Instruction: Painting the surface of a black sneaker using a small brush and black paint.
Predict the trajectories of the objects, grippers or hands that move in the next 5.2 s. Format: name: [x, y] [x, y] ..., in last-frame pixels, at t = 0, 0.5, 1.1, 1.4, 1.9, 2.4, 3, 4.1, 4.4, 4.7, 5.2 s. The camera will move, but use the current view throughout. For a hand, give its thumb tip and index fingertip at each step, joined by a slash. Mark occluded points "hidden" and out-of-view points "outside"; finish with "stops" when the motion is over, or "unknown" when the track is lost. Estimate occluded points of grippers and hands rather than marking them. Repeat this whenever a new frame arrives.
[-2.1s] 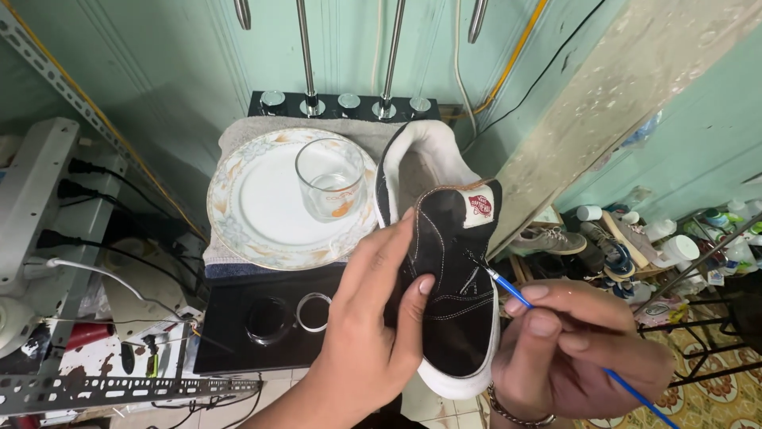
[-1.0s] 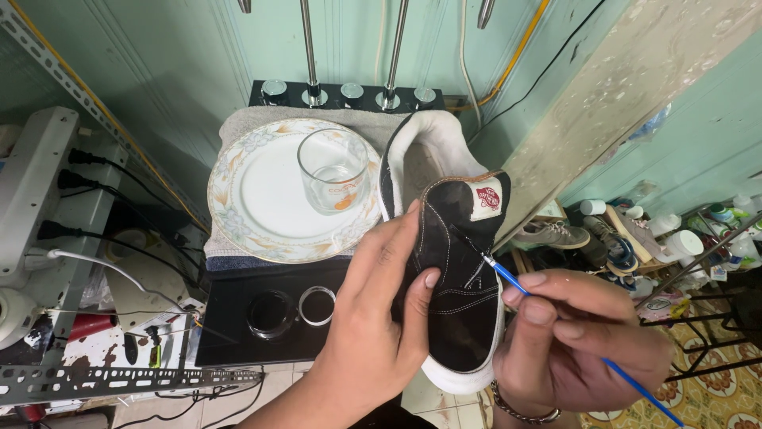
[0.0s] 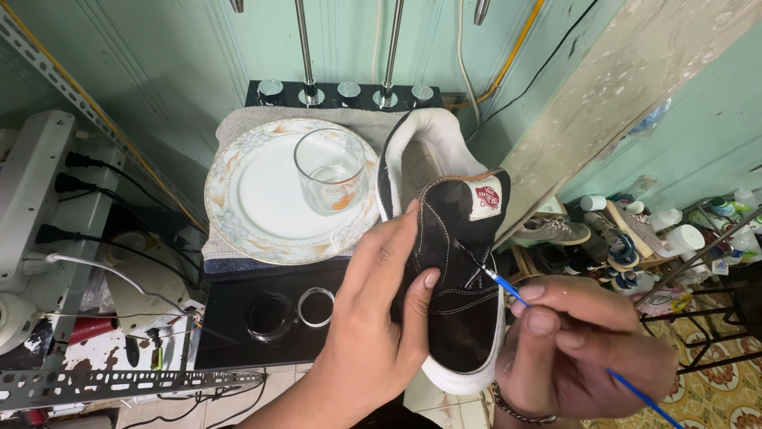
black sneaker with white sole: [450, 248] [451, 252] [456, 256] [432, 247] [432, 247] [432, 247] [432, 247] [455, 265] [460, 258] stops
small blue paintbrush: [567, 335] [574, 340] [597, 355] [639, 400] [433, 383] [314, 299] [400, 319] [629, 369] [591, 351] [573, 340] [559, 336]
left hand: [427, 276]/[416, 207] [427, 277]/[417, 208] [409, 282]/[412, 212] [394, 382]/[391, 378] [299, 338]/[215, 326] [291, 344]/[230, 308] [288, 342]/[230, 307] [425, 274]/[429, 216] [429, 275]/[439, 225] stops
right hand: [542, 307]/[571, 325] [552, 306]/[588, 328] [582, 321]/[618, 340] [608, 403]/[615, 393] [392, 362]/[433, 364] [292, 302]/[298, 289] [364, 308]/[388, 299] [625, 345]/[658, 369] [576, 323]/[618, 344] [570, 343]/[614, 336] [566, 334]/[608, 341]

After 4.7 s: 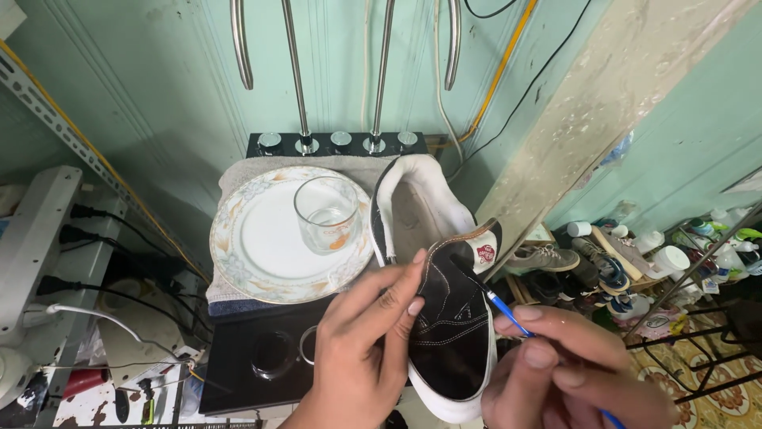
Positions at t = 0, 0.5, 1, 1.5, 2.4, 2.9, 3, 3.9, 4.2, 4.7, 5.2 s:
black sneaker with white sole: [443, 284] [443, 288] [444, 290] [444, 289] [439, 288] [426, 274] [426, 274] [426, 274] [426, 274] [426, 274] [451, 288]
small blue paintbrush: [550, 355] [536, 352] [537, 355] [550, 357] [552, 362] [532, 402] [508, 399] [385, 342] [418, 365] [613, 383] [580, 356]
left hand: [416, 302]/[424, 254] [418, 305]/[423, 258] [419, 306]/[424, 258] [418, 306]/[423, 258] [413, 305]/[416, 254] [401, 411]/[414, 379] outside/[418, 416] outside outside [399, 328]/[379, 259] [420, 313]/[417, 268]
right hand: [549, 358]/[585, 348] [542, 350]/[578, 353] [541, 349]/[579, 362] [541, 343]/[581, 353] [545, 352]/[586, 359] [526, 387]/[528, 374] [501, 385]/[506, 372] [346, 338]/[374, 325] [380, 359]/[409, 352] [621, 372]/[651, 386] [571, 335]/[623, 358]

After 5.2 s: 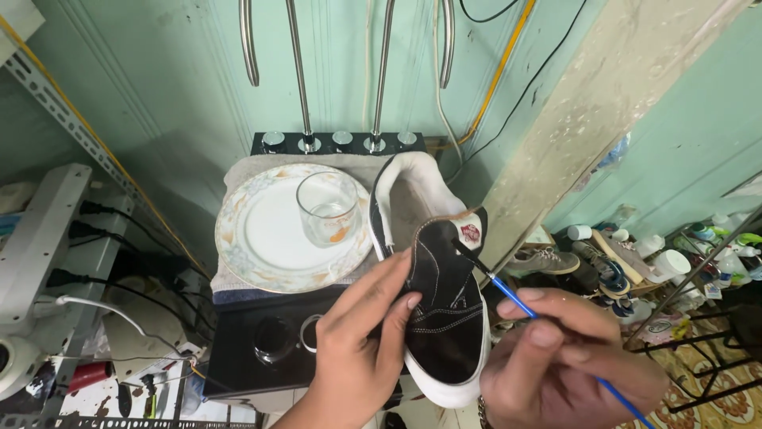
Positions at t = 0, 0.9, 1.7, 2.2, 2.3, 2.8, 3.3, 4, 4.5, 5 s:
black sneaker with white sole: [437, 274] [435, 267] [437, 270] [437, 269] [437, 270] [434, 270] [414, 266] stops
small blue paintbrush: [555, 336] [527, 324] [525, 330] [520, 334] [520, 335] [518, 335] [596, 373] [340, 325] [383, 307] [447, 369]
left hand: [408, 298]/[406, 255] [408, 299]/[409, 256] [409, 302]/[411, 260] [407, 303]/[414, 262] [407, 303]/[415, 262] [406, 302]/[412, 260] [397, 313]/[391, 267] [291, 397]/outside [293, 402]/outside outside
right hand: [547, 316]/[595, 338] [523, 319]/[562, 328] [531, 324]/[564, 335] [520, 347]/[550, 349] [515, 340]/[553, 348] [522, 335]/[551, 349] [606, 386]/[592, 378] [309, 327]/[321, 309] [345, 300]/[387, 288] [417, 347]/[474, 352]

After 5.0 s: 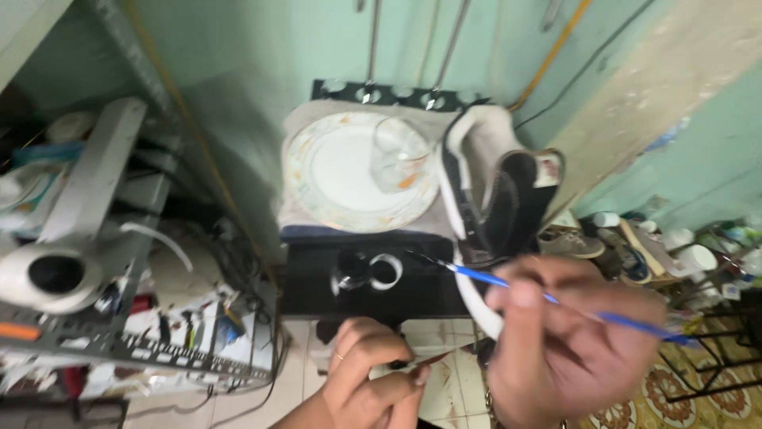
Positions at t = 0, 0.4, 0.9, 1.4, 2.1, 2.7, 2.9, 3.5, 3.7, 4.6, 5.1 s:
black sneaker with white sole: [498, 214] [498, 214] [527, 222] [529, 223] [529, 225] [529, 225] stops
small blue paintbrush: [554, 300] [675, 303] [640, 296] [629, 296] [629, 296] [631, 294] [628, 295] [625, 300] [622, 301] [639, 295] [637, 299]
left hand: [427, 361]/[404, 380] [495, 247]/[478, 173] [502, 241]/[511, 195] [505, 243]/[515, 205] [505, 246]/[515, 208] [505, 246]/[516, 207] [505, 246]/[516, 207] [506, 246]/[517, 207] [506, 246]/[518, 208] [508, 246]/[525, 217] [508, 245]/[525, 217]
right hand: [525, 278]/[582, 287] [699, 291]/[705, 323] [666, 286]/[672, 303] [659, 288]/[660, 319] [660, 288]/[664, 318] [659, 288]/[665, 318] [655, 289]/[663, 317] [652, 300]/[662, 323] [656, 305]/[649, 327] [678, 299]/[692, 317] [678, 310]/[681, 319]

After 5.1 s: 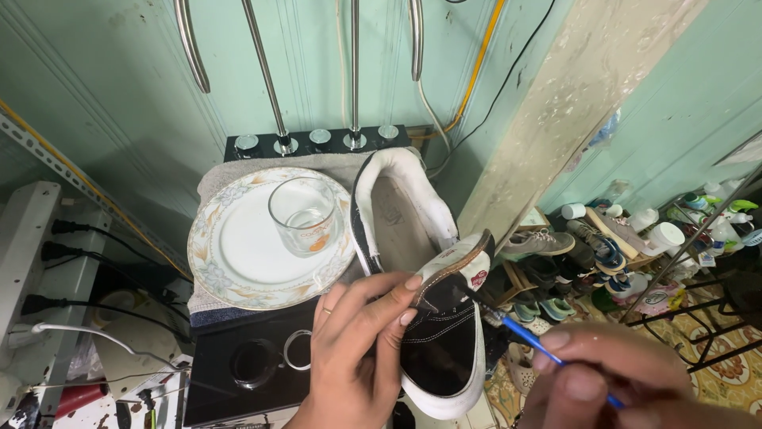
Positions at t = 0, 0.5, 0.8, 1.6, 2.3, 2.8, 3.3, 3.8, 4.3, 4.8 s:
black sneaker with white sole: [426, 279] [428, 279] [427, 278] [428, 278] [428, 280] [428, 279] [431, 283] [428, 281] [424, 279] [550, 358]
small blue paintbrush: [548, 352] [540, 356] [536, 349] [544, 353] [535, 368] [542, 369] [538, 371] [523, 406] [514, 326] [506, 389]
left hand: [409, 310]/[415, 281] [410, 311]/[415, 282] [411, 311]/[417, 282] [407, 311]/[417, 286] [410, 312]/[418, 286] [408, 312]/[415, 282] [408, 315]/[409, 282] [383, 317]/[387, 257] [385, 333]/[385, 264] outside
right hand: [586, 364]/[594, 369] [582, 380]/[603, 391] [583, 368]/[608, 387] [580, 363]/[583, 365] [572, 378]/[577, 368] [583, 383]/[573, 365] [573, 392]/[594, 398] [519, 385]/[533, 341] [410, 353]/[486, 316] outside/[586, 388]

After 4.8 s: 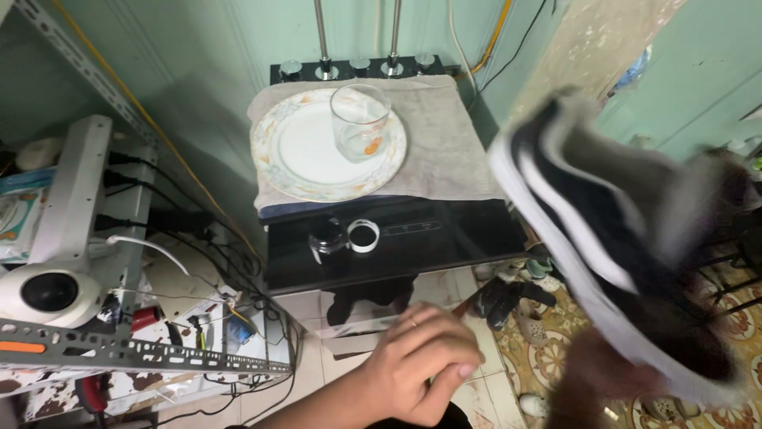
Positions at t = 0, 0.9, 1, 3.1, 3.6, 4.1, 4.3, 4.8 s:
black sneaker with white sole: [619, 244] [490, 389] [473, 397] [384, 398] [383, 395] [375, 395] [372, 396] [370, 390]
small blue paintbrush: [568, 284] [545, 369] [556, 371] hidden hidden hidden [512, 300] [488, 317]
left hand: [461, 357]/[470, 351] [455, 413]/[466, 342] outside/[445, 349] [316, 426]/[354, 367] [332, 428]/[353, 372] outside/[349, 373] outside/[344, 374] [326, 421]/[343, 373]
right hand: [603, 333]/[649, 274] [560, 378]/[532, 318] [568, 378]/[527, 327] unknown

